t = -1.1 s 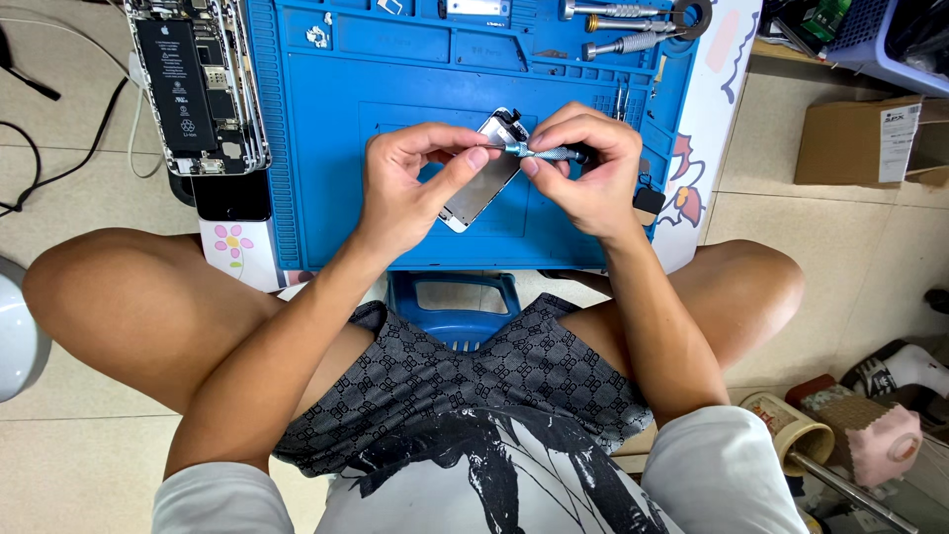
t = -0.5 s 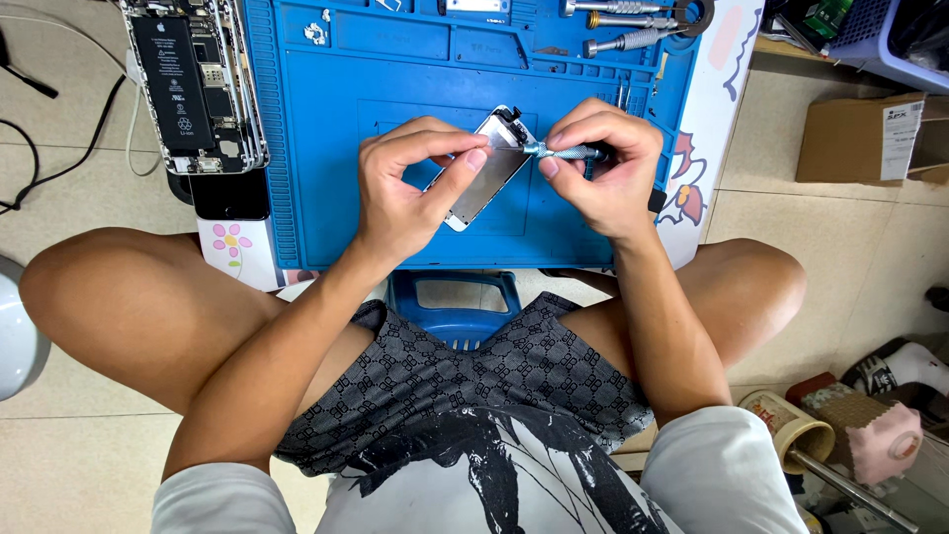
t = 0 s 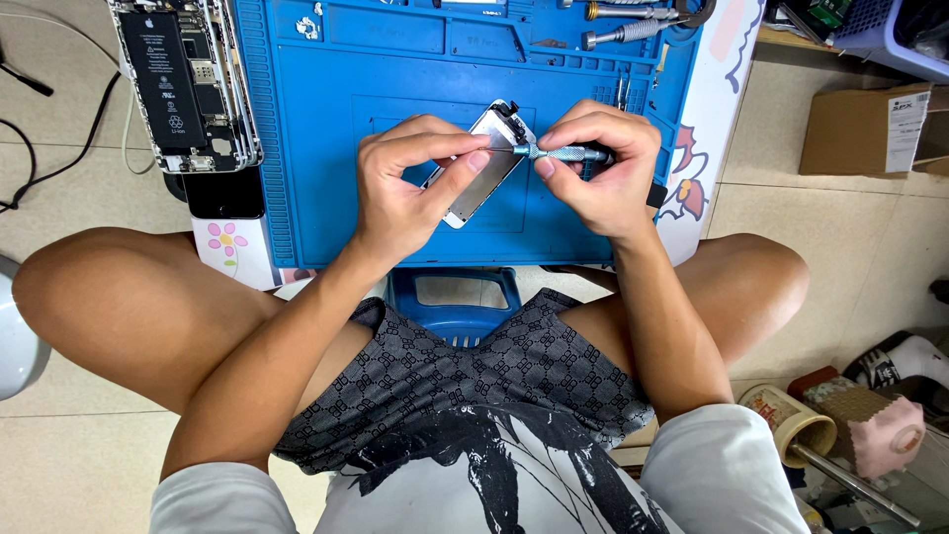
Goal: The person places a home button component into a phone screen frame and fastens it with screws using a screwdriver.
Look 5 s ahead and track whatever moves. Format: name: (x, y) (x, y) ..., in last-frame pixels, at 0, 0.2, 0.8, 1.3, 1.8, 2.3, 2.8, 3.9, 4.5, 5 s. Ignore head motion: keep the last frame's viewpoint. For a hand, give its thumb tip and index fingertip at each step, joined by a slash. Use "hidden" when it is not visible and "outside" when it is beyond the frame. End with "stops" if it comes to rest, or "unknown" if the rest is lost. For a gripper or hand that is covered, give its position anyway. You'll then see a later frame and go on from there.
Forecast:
white phone screen assembly: (479, 165) (479, 165) (479, 165) (479, 165) (479, 165) (483, 160) (462, 166) (450, 159) (459, 175) (463, 173)
light blue precision screwdriver: (550, 151) (549, 152) (543, 155) (539, 155) (545, 150) (584, 122) (592, 113) (584, 175) (564, 212) (566, 211)
left hand: (482, 156)/(490, 144) (482, 155)/(491, 143) (483, 160)/(495, 145) (479, 152)/(486, 136) (481, 155)/(480, 113) (495, 197)/(481, 113) (462, 207)/(456, 114) (473, 182)/(472, 129) (471, 187)/(479, 158) (482, 194)/(486, 156)
right hand: (528, 152)/(539, 147) (527, 153)/(537, 148) (534, 151)/(528, 150) (517, 159)/(527, 148) (526, 151)/(532, 142) (578, 121)/(579, 111) (585, 112)/(587, 101) (576, 166)/(588, 158) (542, 210)/(551, 204) (544, 207)/(554, 204)

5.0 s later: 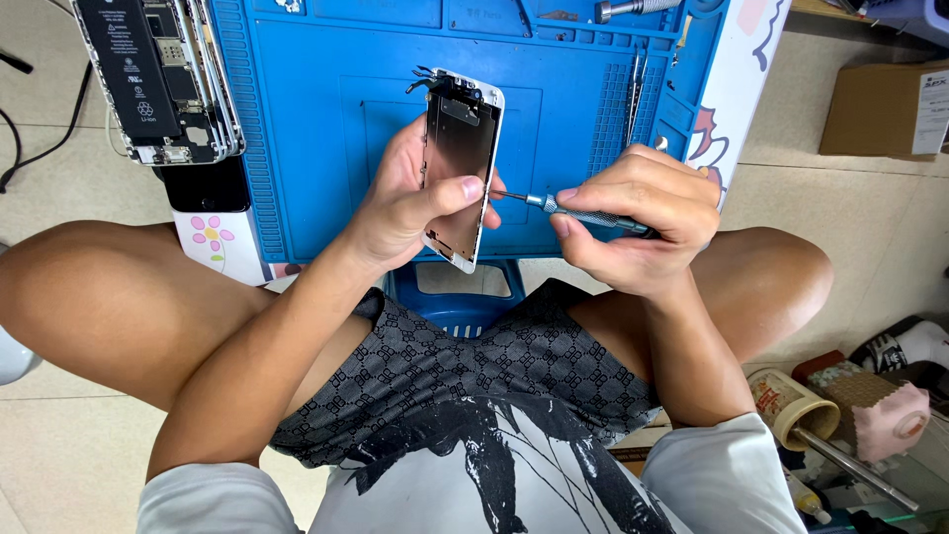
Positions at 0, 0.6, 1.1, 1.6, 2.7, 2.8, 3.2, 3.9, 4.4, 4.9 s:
white phone screen assembly: (460, 166) (463, 167) (462, 163) (458, 155) (455, 153) (455, 152) (455, 151) (457, 154) (456, 150) (455, 144)
light blue precision screwdriver: (572, 211) (570, 208) (569, 204) (567, 197) (561, 190) (561, 189) (561, 187) (560, 190) (561, 185) (559, 180)
left hand: (481, 190)/(485, 147) (482, 187)/(484, 145) (485, 182)/(485, 138) (486, 166)/(482, 123) (489, 167)/(478, 119) (490, 164)/(477, 115) (491, 162)/(480, 115) (492, 168)/(480, 115) (491, 173)/(479, 112) (489, 168)/(477, 106)
right hand: (548, 206)/(560, 203) (546, 202)/(557, 202) (547, 199)/(554, 202) (552, 196)/(558, 194) (534, 191)/(542, 178) (529, 191)/(542, 171) (532, 186)/(543, 174) (526, 190)/(536, 179) (529, 180)/(544, 177) (525, 175)/(534, 173)

